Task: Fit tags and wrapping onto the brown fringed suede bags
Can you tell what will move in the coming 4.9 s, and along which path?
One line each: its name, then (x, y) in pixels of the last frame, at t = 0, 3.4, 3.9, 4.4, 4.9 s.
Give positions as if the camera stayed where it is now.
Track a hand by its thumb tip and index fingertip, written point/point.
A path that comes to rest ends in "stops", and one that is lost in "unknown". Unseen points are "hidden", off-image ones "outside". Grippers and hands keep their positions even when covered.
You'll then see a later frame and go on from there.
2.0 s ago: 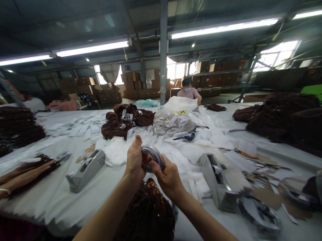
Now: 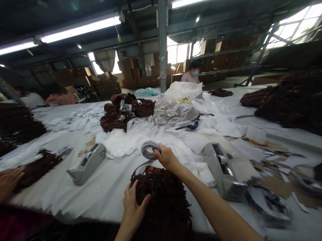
brown fringed suede bag: (160, 204) (157, 221) stops
coiled strap in translucent wrapping: (150, 150) (161, 178) (158, 180) (160, 181) (158, 174)
small brown and white cardboard strip: hidden hidden (288, 190) (300, 197) (170, 189)
left hand: (143, 190)/(135, 179) (152, 177)/(152, 184) (152, 183)/(152, 182) (151, 182)/(151, 187) (153, 169)/(154, 177)
right hand: (154, 150)/(156, 152) (281, 193)/(291, 197) (285, 198)/(294, 203) (301, 200)/(304, 206) (173, 193)/(173, 201)

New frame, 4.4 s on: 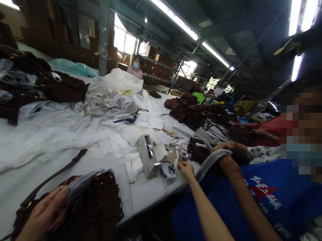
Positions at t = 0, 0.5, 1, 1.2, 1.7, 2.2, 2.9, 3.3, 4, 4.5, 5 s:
coiled strap in translucent wrapping: (83, 183) (78, 179) (91, 179) (92, 178) (89, 179) (82, 183) (72, 193) (72, 198) (67, 202) (70, 197) (72, 196)
small brown and white cardboard strip: (179, 157) (96, 189) (82, 182) (80, 182) (71, 181) (67, 182) (68, 189) (69, 194) (62, 208) (67, 200) (72, 192)
left hand: (67, 192)/(67, 198) (69, 174)/(70, 185) (77, 184)/(69, 172) (80, 183)/(82, 181) (75, 184)/(78, 189) (73, 186)/(74, 193) (75, 197)/(66, 211) (72, 203)/(72, 209) (69, 214)/(69, 220) (73, 204)/(77, 208) (77, 192)/(79, 198)
right hand: (179, 159)/(180, 161) (99, 193)/(98, 201) (82, 192)/(80, 190) (81, 191)/(81, 192) (80, 187)/(84, 185) (85, 183)/(80, 186) (77, 187)/(76, 189) (75, 195)/(76, 198) (74, 203)/(68, 210) (81, 193)/(70, 204) (83, 191)/(68, 193)

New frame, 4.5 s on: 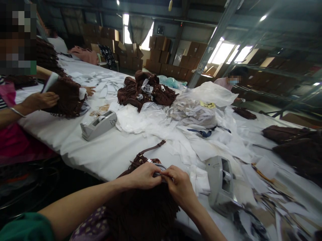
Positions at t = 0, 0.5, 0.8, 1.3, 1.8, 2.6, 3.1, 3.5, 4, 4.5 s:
coiled strap in translucent wrapping: (160, 172) (161, 172) (159, 174) (161, 174) (164, 178) (171, 182) (172, 182) (170, 178) stops
small brown and white cardboard strip: (159, 172) (161, 170) (163, 170) (166, 171) (166, 177) (166, 182) (167, 182) (167, 181) (168, 181) (171, 185)
piece of clear tape: hidden hidden hidden hidden hidden hidden (235, 211) (234, 206) (238, 211) (177, 190)
left hand: (161, 178)/(161, 182) (164, 172)/(163, 177) (164, 169)/(162, 173) (165, 168)/(165, 172) (167, 172)/(163, 178) (169, 181)/(165, 182) (169, 181)/(166, 182) (170, 181)/(168, 181) (168, 182)/(167, 184) (170, 188)/(172, 186)
right hand: (165, 174)/(159, 176) (167, 174)/(161, 168) (168, 174)/(162, 170) (171, 175)/(165, 170) (177, 186)/(172, 178) (244, 200)/(239, 204) (234, 213)/(228, 217) (233, 210)/(230, 214) (236, 219)/(231, 225) (180, 195)/(177, 200)

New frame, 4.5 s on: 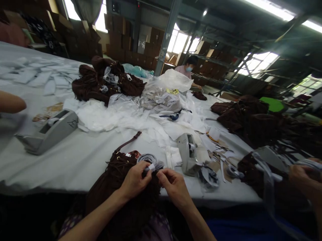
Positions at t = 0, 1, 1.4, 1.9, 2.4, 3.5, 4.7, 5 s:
brown fringed suede bag: (123, 195) (123, 195) (123, 195) (123, 195) (123, 195) (138, 173) stops
coiled strap in translucent wrapping: (148, 164) (148, 164) (150, 165) (151, 159) (146, 163) (145, 161) (150, 152) (150, 152)
small brown and white cardboard strip: (151, 168) (151, 168) (153, 166) (149, 159) hidden hidden hidden hidden
left hand: (151, 171)/(153, 169) (150, 170)/(154, 164) (152, 167)/(154, 163) (150, 155)/(148, 158) (152, 161)/(150, 158) (141, 145)/(138, 139) (139, 151)/(140, 151) (139, 150)/(140, 151)
right hand: (159, 173)/(158, 179) (156, 170)/(155, 173) (156, 168)/(159, 166) (152, 161)/(155, 165) (150, 163)/(147, 156) (151, 162)/(152, 150) (168, 130)/(170, 134) (173, 131)/(173, 130)

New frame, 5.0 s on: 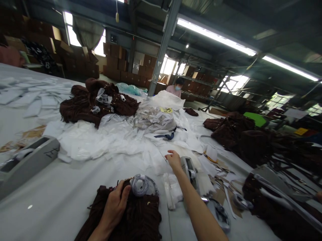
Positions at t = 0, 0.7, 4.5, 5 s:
brown fringed suede bag: (125, 218) (126, 221) outside outside
small translucent white wrapping sleeve: hidden (163, 164) (113, 220) (140, 226)
left hand: (129, 185)/(130, 186) (128, 187)/(129, 185) (124, 221)/(119, 239) (138, 232)/(128, 237)
right hand: (167, 154)/(167, 152) (161, 161)/(163, 161) (129, 211)/(123, 219) (141, 225)/(139, 226)

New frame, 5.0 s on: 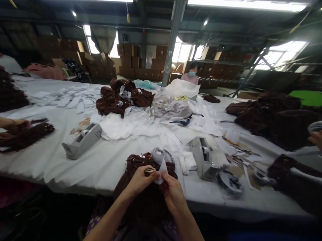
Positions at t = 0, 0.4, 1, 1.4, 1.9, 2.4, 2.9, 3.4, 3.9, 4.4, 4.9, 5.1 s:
brown fringed suede bag: (146, 194) (145, 192) (146, 192) (145, 194) (145, 192) (148, 184) (147, 178) stops
small translucent white wrapping sleeve: (162, 173) (166, 174) (166, 170) (168, 166) (173, 163) (169, 152) (168, 150) (165, 151) (162, 145) (161, 144) (157, 140) (156, 139)
left hand: (160, 172)/(154, 177) (158, 168)/(154, 176) (160, 172)/(156, 176) (157, 167)/(156, 172) (152, 158)/(154, 150) (141, 121)/(141, 125) (163, 148)/(158, 151) (160, 151)/(157, 155) (156, 153)/(159, 154) (155, 148)/(154, 136) (153, 146)/(151, 147) (153, 144)/(149, 146)
right hand: (162, 170)/(161, 174) (169, 170)/(169, 171) (169, 165)/(167, 170) (172, 162)/(170, 166) (175, 158)/(174, 162) (177, 149)/(177, 152) (176, 142)/(175, 145) (171, 143)/(170, 147) (167, 140)/(162, 146) (165, 137)/(161, 146) (160, 139)/(155, 149) (153, 145)/(151, 149)

